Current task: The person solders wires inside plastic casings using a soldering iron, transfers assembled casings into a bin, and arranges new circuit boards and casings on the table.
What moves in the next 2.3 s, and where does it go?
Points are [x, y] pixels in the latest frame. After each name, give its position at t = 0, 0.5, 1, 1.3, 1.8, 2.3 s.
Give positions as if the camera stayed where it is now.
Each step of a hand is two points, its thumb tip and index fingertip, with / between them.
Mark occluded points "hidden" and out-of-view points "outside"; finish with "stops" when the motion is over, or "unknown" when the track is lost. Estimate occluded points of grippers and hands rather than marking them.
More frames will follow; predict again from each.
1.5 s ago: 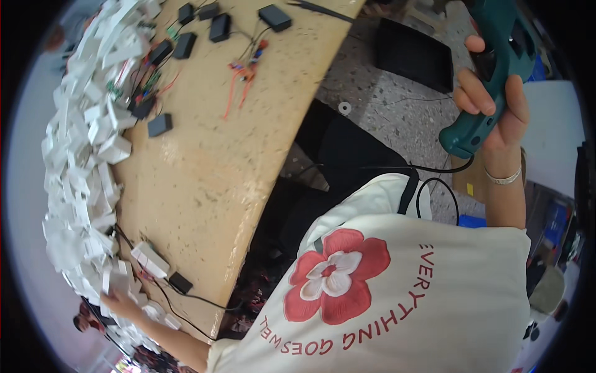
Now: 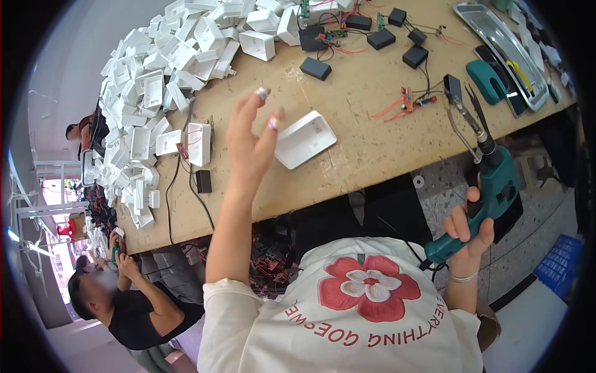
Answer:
green soldering gun: [491, 191] [489, 167] [460, 140] [436, 137] [379, 132] [280, 142]
black module with wired circuit board: [317, 66] [292, 50] [234, 151] [243, 163] [236, 156] [243, 168]
left hand: [283, 114]/[264, 89] [303, 56]/[289, 37] [239, 163]/[222, 128] [252, 132]/[250, 117] [246, 137]/[240, 127] [237, 143]/[237, 126]
right hand: [492, 224]/[477, 185] [486, 204]/[471, 153] [467, 180]/[441, 130] unknown

